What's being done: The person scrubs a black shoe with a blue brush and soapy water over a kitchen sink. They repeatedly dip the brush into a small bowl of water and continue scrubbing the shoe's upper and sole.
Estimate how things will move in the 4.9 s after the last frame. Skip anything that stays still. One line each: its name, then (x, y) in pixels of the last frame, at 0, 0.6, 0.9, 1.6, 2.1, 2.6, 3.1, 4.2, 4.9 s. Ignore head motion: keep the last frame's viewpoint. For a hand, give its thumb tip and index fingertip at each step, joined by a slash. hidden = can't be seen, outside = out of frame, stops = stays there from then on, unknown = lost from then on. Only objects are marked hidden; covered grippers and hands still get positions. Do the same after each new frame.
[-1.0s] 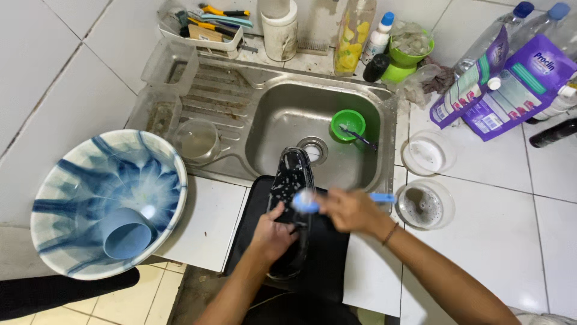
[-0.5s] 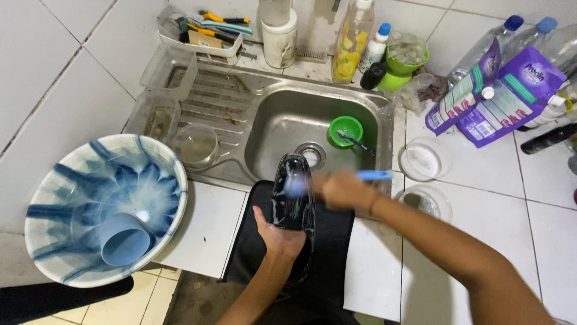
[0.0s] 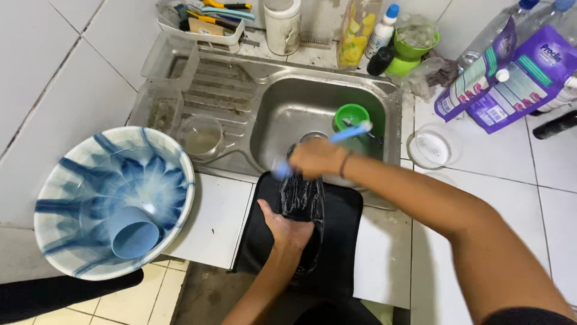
blue scrub brush: (321, 148) (339, 185) (339, 213) (356, 170) (343, 160) (345, 160) (343, 166) (336, 163) (352, 209)
left hand: (258, 197)/(288, 178) (260, 197)/(289, 176) (270, 195)/(304, 182) (264, 194)/(295, 177) (276, 191)/(295, 181) (279, 193)/(295, 181) (282, 197)/(294, 183) (265, 192)/(297, 180) (267, 196)/(293, 183)
right hand: (297, 158)/(303, 165) (325, 203)/(326, 203) (315, 228)/(326, 231) (337, 173)/(335, 178) (320, 169)/(324, 170) (320, 172)/(326, 173) (320, 172)/(324, 177) (312, 170)/(315, 170) (335, 225)/(323, 219)

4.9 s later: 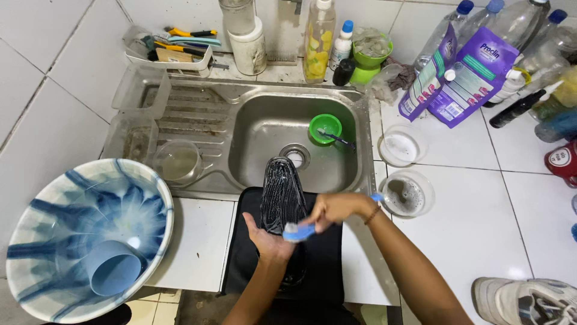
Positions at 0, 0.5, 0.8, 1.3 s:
blue scrub brush: (332, 215) (321, 187) (305, 159) (328, 265)
right hand: (317, 232)/(305, 228) (297, 177)/(296, 167) (279, 162)/(281, 158) (322, 262)/(317, 243)

